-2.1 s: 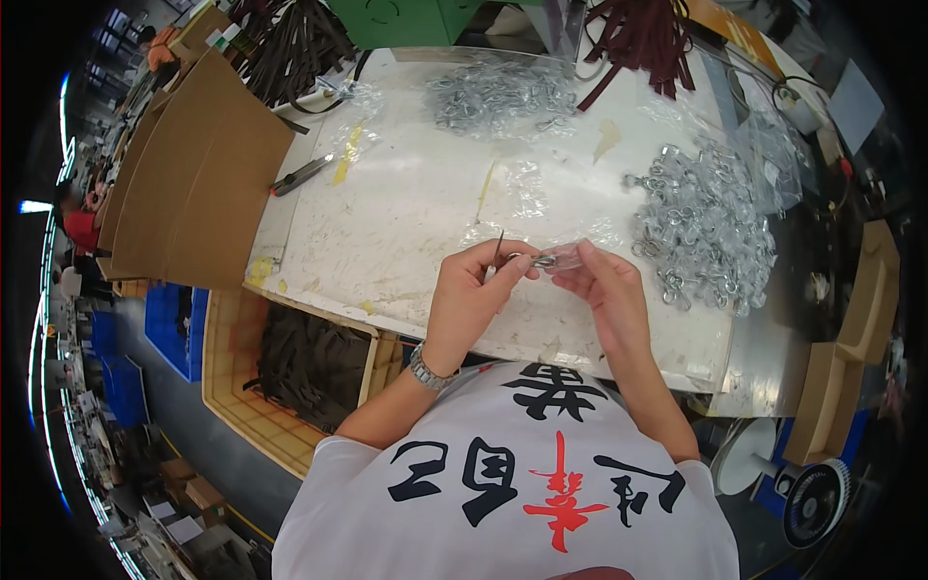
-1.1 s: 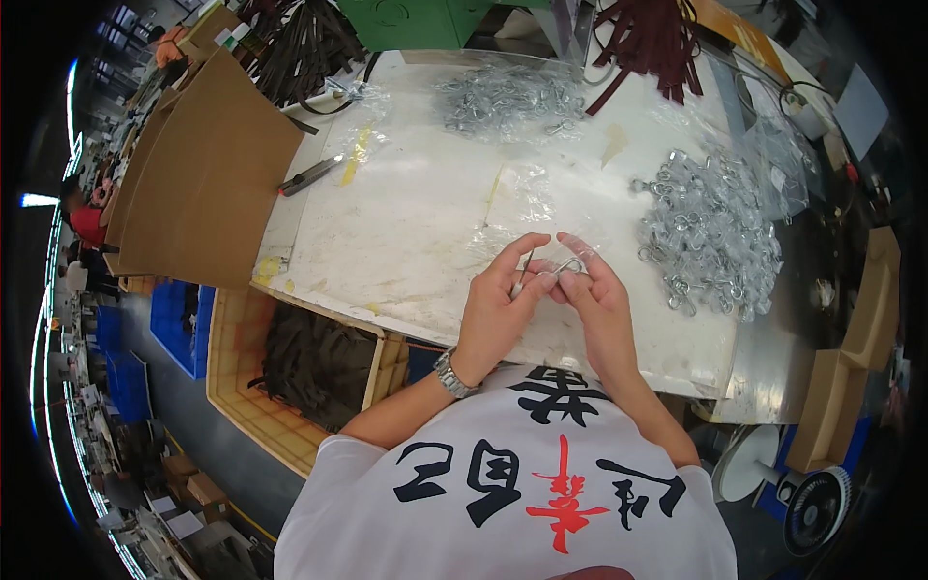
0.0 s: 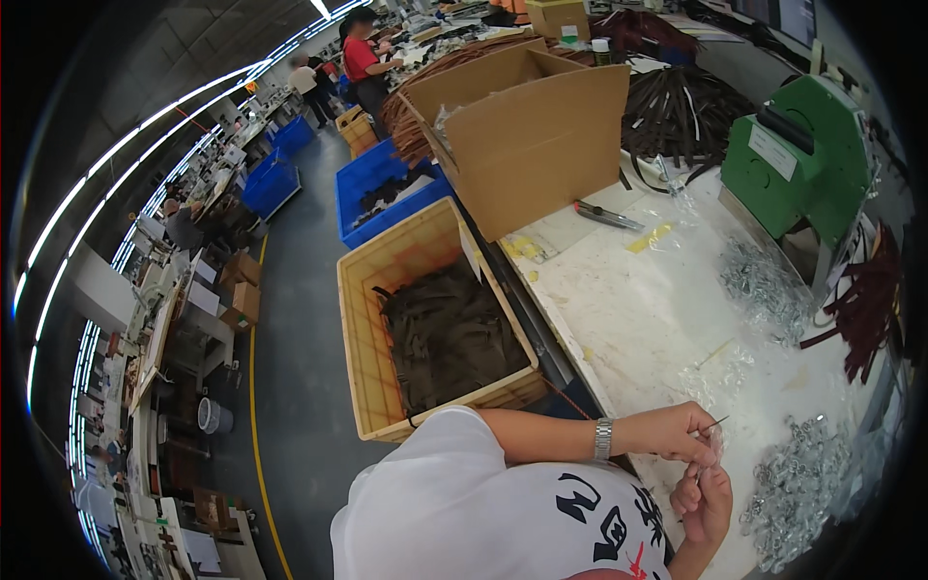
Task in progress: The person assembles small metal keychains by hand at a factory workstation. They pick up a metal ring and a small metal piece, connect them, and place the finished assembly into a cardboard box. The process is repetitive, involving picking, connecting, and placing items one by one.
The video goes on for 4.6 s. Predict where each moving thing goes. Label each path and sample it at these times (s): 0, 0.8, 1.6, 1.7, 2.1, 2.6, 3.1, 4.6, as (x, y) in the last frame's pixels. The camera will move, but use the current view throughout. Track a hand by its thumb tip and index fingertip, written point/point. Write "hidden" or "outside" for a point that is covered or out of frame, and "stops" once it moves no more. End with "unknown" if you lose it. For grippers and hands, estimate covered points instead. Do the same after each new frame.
thin metal pick tool: (708, 428) hidden hidden hidden (694, 277) (714, 280) (724, 377) (719, 438)
plastic-wrapped metal snap hook: hidden hidden hidden hidden (717, 273) (728, 305) (724, 420) (729, 456)
left hand: (711, 459)/(708, 462) (700, 459)/(711, 465) (722, 286)/(730, 274) (721, 281)/(729, 268) (705, 284)/(705, 281) (730, 297)/(727, 309) (725, 398)/(731, 402) (720, 463)/(718, 470)
right hand: (711, 464)/(696, 472) (711, 463)/(702, 460) (799, 489)/(817, 469) (794, 488)/(813, 466) (699, 483)/(707, 463) (717, 444)/(713, 423) (732, 439)/(721, 439) (749, 455)/(747, 450)

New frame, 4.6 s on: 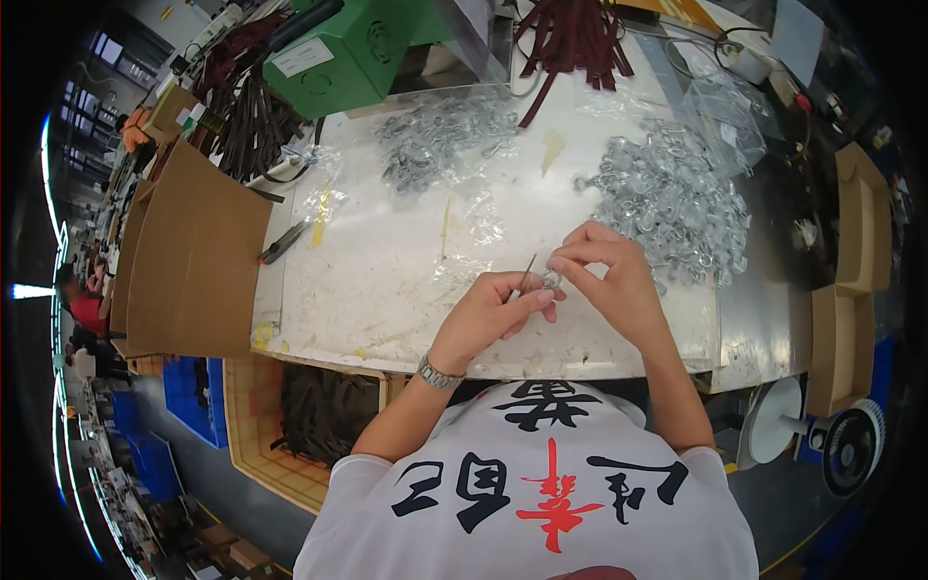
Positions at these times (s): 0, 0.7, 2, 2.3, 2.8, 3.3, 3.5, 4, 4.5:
thin metal pick tool: (522, 281) (493, 280) (478, 301) (491, 306) (492, 298) (488, 301) (496, 304) (494, 320) (487, 317)
plastic-wrapped metal snap hook: (550, 281) (527, 276) (517, 275) (526, 278) (523, 277) (523, 275) (525, 277) (530, 291) (519, 283)
left hand: (548, 296)/(558, 297) (525, 288)/(531, 284) (506, 283)/(510, 268) (515, 288)/(507, 256) (515, 283)/(507, 254) (512, 284)/(503, 256) (513, 286)/(506, 256) (517, 300)/(519, 277) (507, 301)/(506, 271)
right hand: (563, 261)/(559, 259) (564, 253)/(538, 261) (560, 248)/(535, 257) (551, 252)/(526, 260) (542, 260)/(520, 258) (548, 258)/(519, 264) (548, 259)/(520, 265) (560, 249)/(534, 260) (548, 259)/(525, 271)

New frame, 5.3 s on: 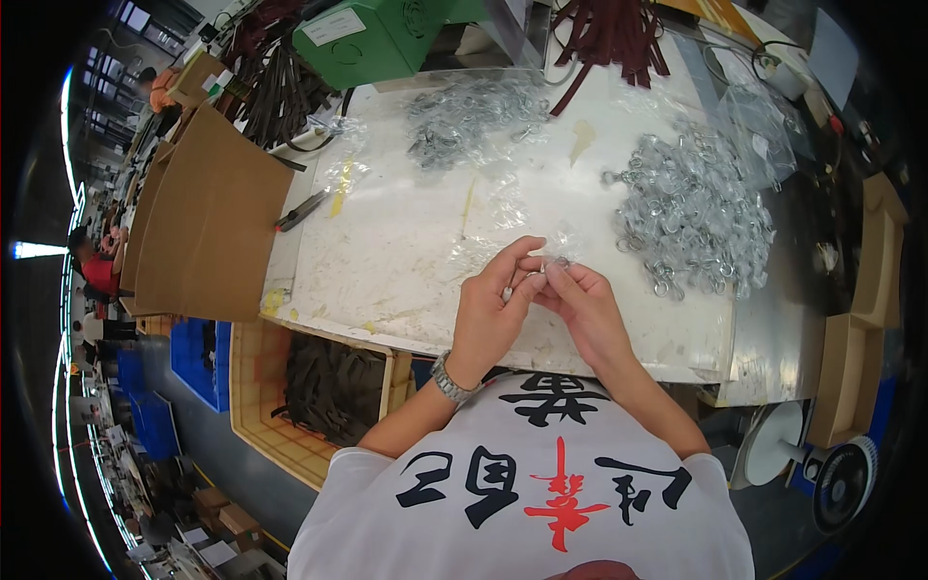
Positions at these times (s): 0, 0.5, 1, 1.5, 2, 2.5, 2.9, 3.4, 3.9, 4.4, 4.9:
thin metal pick tool: (509, 287) (525, 268) (536, 274) (539, 255) (549, 258) (558, 262) (556, 246) (445, 149) (440, 210) (423, 210) (415, 220)
plastic-wrapped metal snap hook: (552, 265) (565, 322) (561, 286) (552, 295) (545, 301) (557, 273) (590, 234) hidden hidden hidden hidden
metal snap hook: hidden hidden hidden hidden hidden hidden hidden (453, 156) (461, 204) (424, 209) (419, 221)
left hand: (536, 277)/(534, 241) (555, 287)/(559, 291) (551, 275)/(550, 276) (521, 278)/(538, 262) (532, 310)/(555, 272) (541, 281)/(553, 258) (553, 258)/(567, 238) (442, 159)/(433, 151) (453, 215)/(450, 218) (426, 218)/(419, 202) (401, 227)/(400, 219)
right hand: (554, 265)/(528, 265) (562, 304)/(556, 326) (559, 298)/(555, 291) (562, 298)/(554, 309) (553, 292)/(545, 302) (561, 273)/(552, 287) (614, 223)/(593, 225) (602, 256)/(596, 222) (568, 254)/(565, 227) (498, 277)/(500, 259) (530, 248)/(528, 253)

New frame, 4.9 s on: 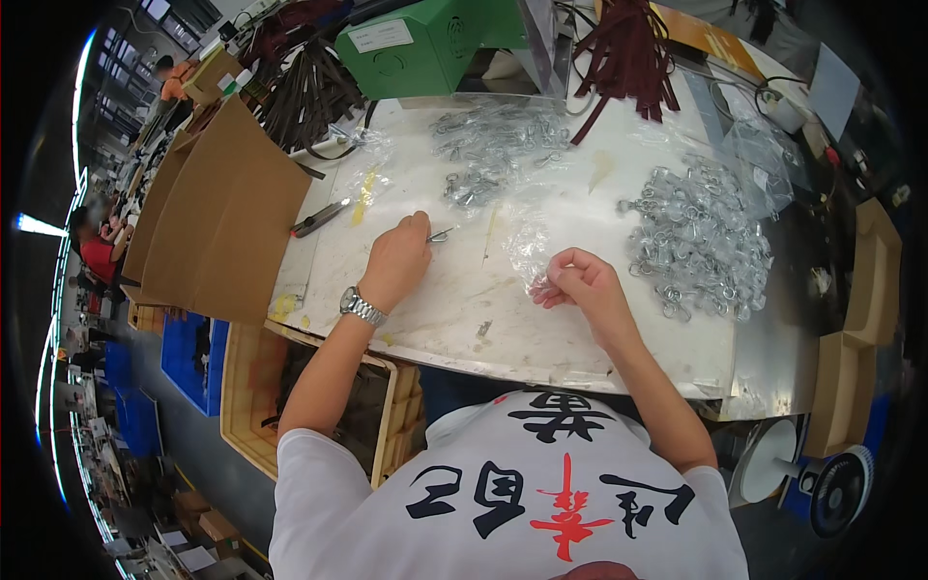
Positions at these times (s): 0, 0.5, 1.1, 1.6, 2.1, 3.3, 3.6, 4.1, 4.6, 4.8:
thin metal pick tool: (435, 236) (497, 257) (506, 274) (507, 285) (503, 316) (490, 287) (522, 290) (508, 286) (541, 301) (546, 314)
metal snap hook: (439, 238) (532, 271) (545, 267) (547, 271) (545, 293) (568, 297) (550, 338) (542, 314) (550, 310) (553, 305)
small clear plastic wrapper: (534, 270) (542, 295) (567, 279) (574, 278) (570, 282) (577, 274) (539, 303) (531, 304) (542, 308) (547, 304)
left hand: (421, 243)/(420, 235) (520, 275)/(525, 270) (539, 281)/(543, 276) (538, 286)/(540, 280) (526, 304)/(529, 290) (528, 299)/(529, 296) (544, 310)/(547, 310) (529, 293)/(535, 287) (530, 315)/(552, 294) (535, 322)/(556, 297)
right hand: (552, 269)/(549, 274) (561, 290)/(554, 290) (569, 290)/(553, 276) (580, 281)/(558, 277) (591, 271)/(569, 280) (568, 293)/(546, 304) (552, 319)/(535, 342) (552, 321)/(550, 324) (562, 314)/(556, 325) (559, 313)/(554, 326)

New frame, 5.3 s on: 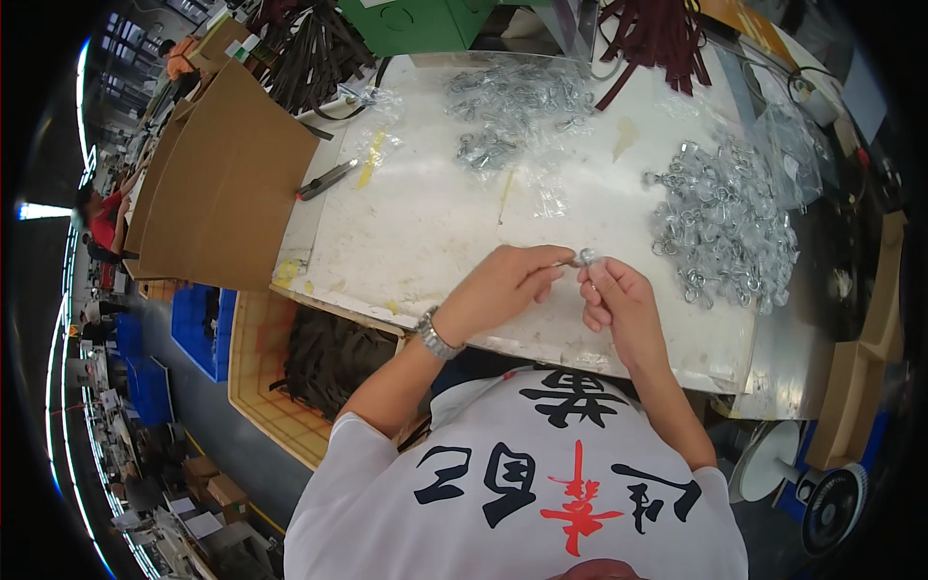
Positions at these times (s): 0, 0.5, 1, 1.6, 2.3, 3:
thin metal pick tool: (561, 264) (461, 155) (533, 279) (534, 268) (525, 258) (524, 261)
metal snap hook: (587, 262) (619, 216) stops
small clear plastic wrapper: (587, 257) (612, 208) stops
plastic-wrapped metal snap hook: hidden (473, 149) (563, 274) (587, 279) stops
left hand: (546, 263)/(560, 250) (463, 156)/(450, 152) (554, 290)/(549, 281) (562, 274)/(539, 290) (554, 266)/(561, 274) (551, 261)/(562, 280)
right hand: (604, 265)/(587, 275) (568, 360)/(545, 296) (574, 274)/(566, 289) (596, 265)/(582, 278) (602, 263)/(596, 265) (613, 256)/(609, 259)

